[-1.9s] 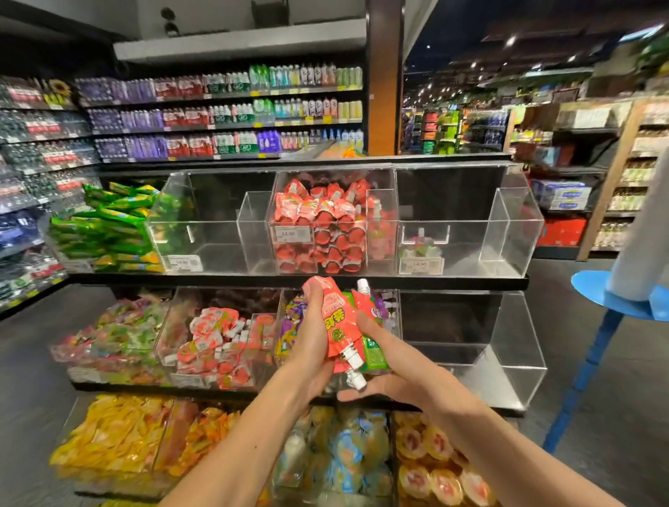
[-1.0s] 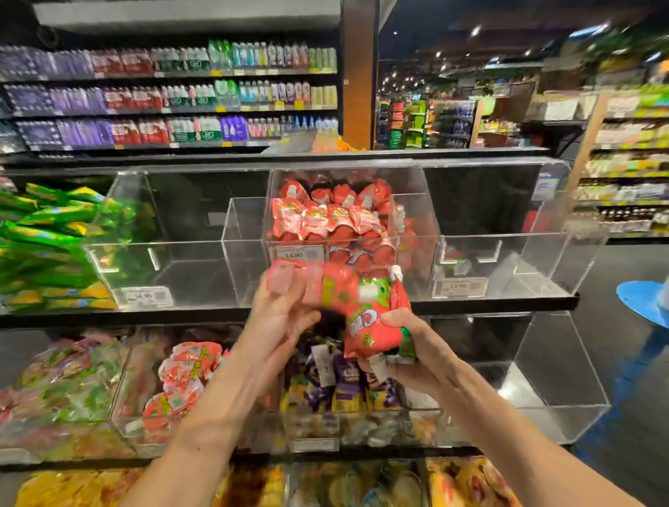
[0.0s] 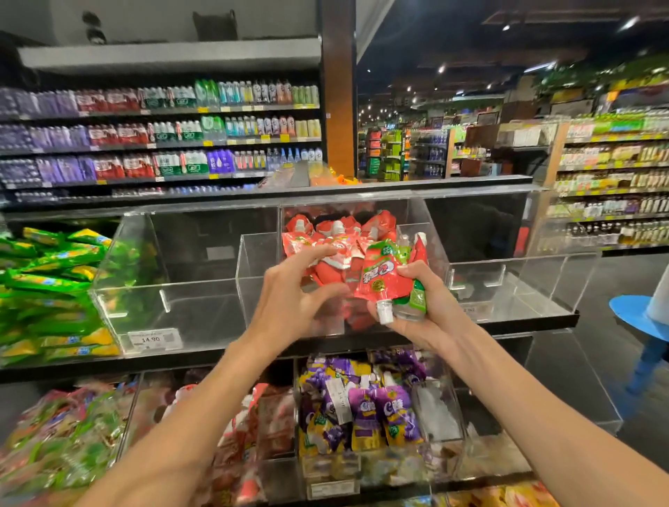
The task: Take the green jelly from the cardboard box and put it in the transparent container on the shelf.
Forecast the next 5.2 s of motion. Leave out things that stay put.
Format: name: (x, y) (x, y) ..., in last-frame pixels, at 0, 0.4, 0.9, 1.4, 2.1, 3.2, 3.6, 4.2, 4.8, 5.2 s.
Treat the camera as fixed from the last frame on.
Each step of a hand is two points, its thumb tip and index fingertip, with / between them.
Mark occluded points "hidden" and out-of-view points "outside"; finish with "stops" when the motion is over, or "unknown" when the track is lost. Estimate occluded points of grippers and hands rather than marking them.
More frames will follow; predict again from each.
red jelly pouch with yellow lettering: (326, 261) (301, 243) (301, 245) stops
red and green jelly pouch: (383, 277) (390, 278) (381, 281) (370, 311) (349, 357) (493, 218) (492, 221) (485, 232) (477, 220) (481, 238)
red and green jelly pouch: (416, 282) (423, 281) (416, 285) (402, 309) (427, 339) (532, 220) (494, 261) (488, 278) (505, 277) (505, 277)
red and green jelly pouch: hidden hidden hidden hidden (396, 323) (523, 235) (507, 238) (502, 235) (497, 232) (496, 242)
left hand: (350, 289)/(338, 251) (315, 271)/(312, 244) (316, 272)/(310, 254) (347, 327)/(383, 269) (377, 377)/(364, 356) (512, 210)/(499, 221) (520, 216)/(488, 227) (505, 231)/(471, 237) (492, 197)/(468, 226) (488, 224)/(475, 242)
right hand: (389, 273)/(372, 268) (395, 276)/(381, 273) (387, 274)/(368, 268) (368, 295)/(353, 293) (399, 348)/(392, 343) (518, 216)/(506, 217) (484, 257)/(480, 249) (487, 266)/(481, 265) (490, 240)/(474, 239) (480, 243)/(477, 252)

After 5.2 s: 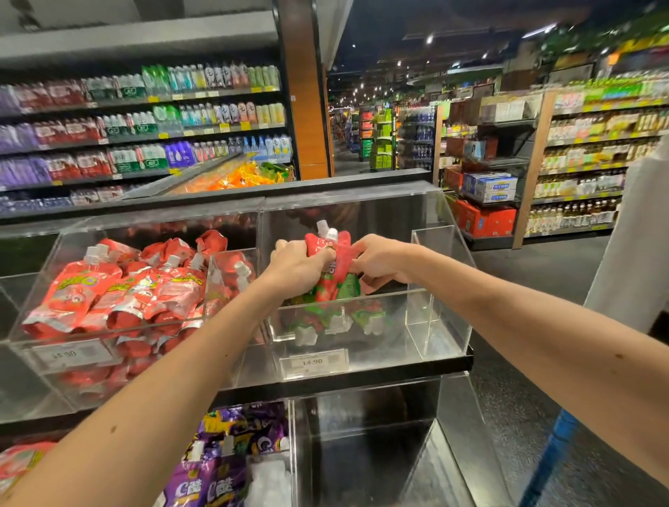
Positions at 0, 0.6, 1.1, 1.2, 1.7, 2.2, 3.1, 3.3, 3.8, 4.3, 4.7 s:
red and green jelly pouch: (330, 263) (327, 270) (330, 270) (330, 270) (327, 287) (307, 332) hidden hidden hidden hidden hidden
red and green jelly pouch: (345, 270) (379, 283) (369, 306) (369, 306) (383, 305) (383, 305) hidden hidden hidden hidden hidden
left hand: (336, 245)/(326, 269) (336, 258)/(321, 263) (340, 257)/(323, 263) (340, 257)/(324, 262) (325, 279)/(321, 263) (296, 292)/(301, 292) outside outside outside outside outside
right hand: (343, 266)/(345, 276) (376, 277)/(381, 277) (376, 311)/(378, 294) (373, 307)/(376, 294) (332, 303)/(335, 295) (308, 326)/(314, 332) outside outside outside outside outside

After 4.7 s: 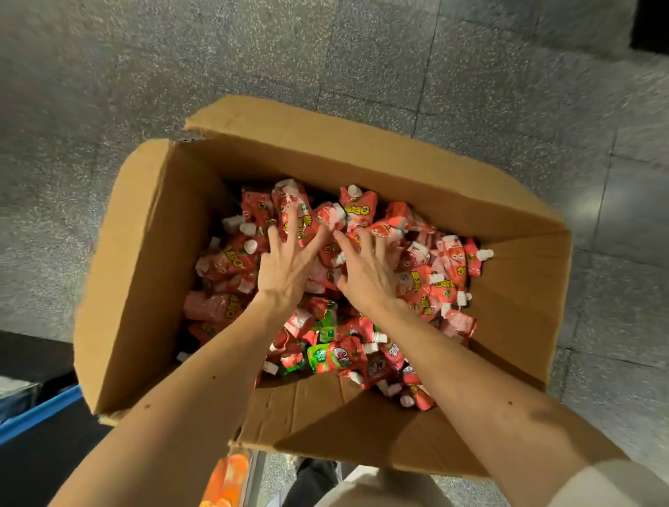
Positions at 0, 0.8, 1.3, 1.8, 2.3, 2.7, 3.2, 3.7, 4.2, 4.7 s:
red jelly pouch with yellow lettering: hidden (235, 265) (193, 317) (119, 470) hidden hidden hidden hidden hidden hidden
red jelly pouch with yellow lettering: hidden (245, 311) (223, 364) (176, 504) hidden hidden hidden hidden hidden hidden
red jelly pouch with yellow lettering: hidden (316, 281) (321, 280) (306, 362) hidden hidden hidden hidden hidden hidden
left hand: (294, 268)/(324, 220) (246, 287)/(256, 262) (204, 332)/(194, 311) (146, 481)/(105, 472) unknown
right hand: (345, 277)/(340, 230) (302, 342)/(315, 321) (325, 330)/(322, 297) (319, 416)/(321, 410) unknown

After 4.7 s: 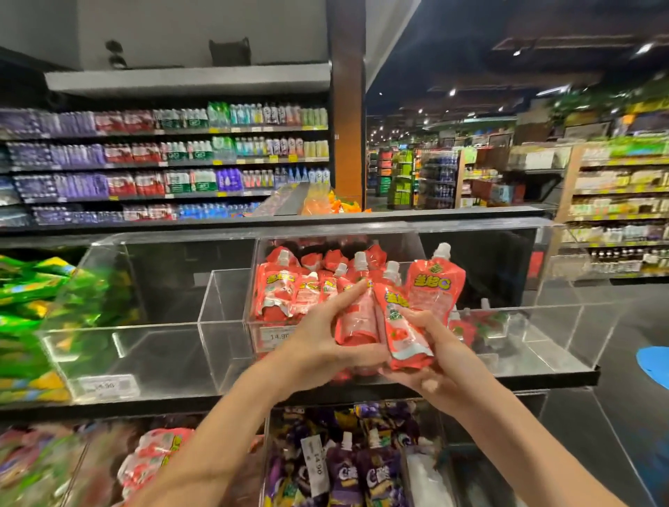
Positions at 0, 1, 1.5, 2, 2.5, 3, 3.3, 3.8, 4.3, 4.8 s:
red jelly pouch with yellow lettering: (358, 308) (332, 297) hidden hidden hidden hidden hidden hidden hidden hidden
red jelly pouch with yellow lettering: (401, 322) (394, 327) (374, 368) (418, 321) (385, 307) (232, 334) (127, 359) (90, 293) (139, 324) (111, 344)
red jelly pouch with yellow lettering: (433, 290) (401, 276) (368, 291) (337, 277) (336, 281) hidden hidden hidden hidden hidden
red and green jelly pouch: hidden (376, 347) (356, 380) (405, 344) (344, 338) (279, 331) (184, 344) (133, 280) (174, 304) (164, 297)
left hand: (389, 358)/(374, 284) (351, 263)/(365, 263) (362, 294)/(365, 297) (333, 266)/(322, 253) (336, 252)/(334, 285) (236, 321)/(220, 321) (171, 375)/(152, 342) (111, 309)/(120, 299) (142, 345)/(149, 322) (136, 334)/(150, 321)
right hand: (397, 313)/(376, 313) (392, 328)/(366, 315) (373, 365)/(340, 362) (414, 311)/(396, 308) (381, 301)/(389, 275) (274, 328)/(278, 313) (170, 342)/(189, 332) (119, 272)/(138, 264) (163, 299)/(176, 298) (149, 287)/(171, 278)

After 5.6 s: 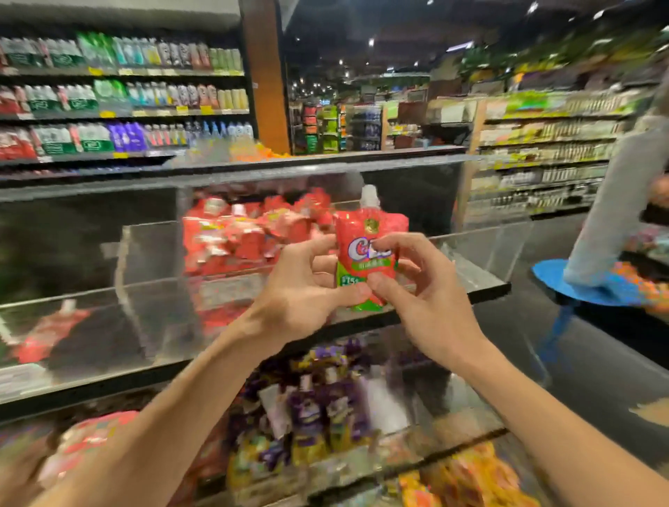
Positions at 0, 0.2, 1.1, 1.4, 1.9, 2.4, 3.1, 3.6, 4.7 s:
red and green jelly pouch: (368, 256) (487, 272) (437, 210) (439, 257) (435, 265) stops
left hand: (364, 295)/(371, 249) (499, 300)/(471, 246) (430, 212)/(426, 200) (425, 254)/(427, 249) (421, 240)/(421, 236) (537, 361)/(561, 347) outside outside outside
right hand: (366, 282)/(371, 253) (486, 282)/(487, 258) (437, 217)/(435, 203) (444, 253)/(442, 252) (438, 235)/(440, 241) (594, 388)/(586, 384) outside outside outside

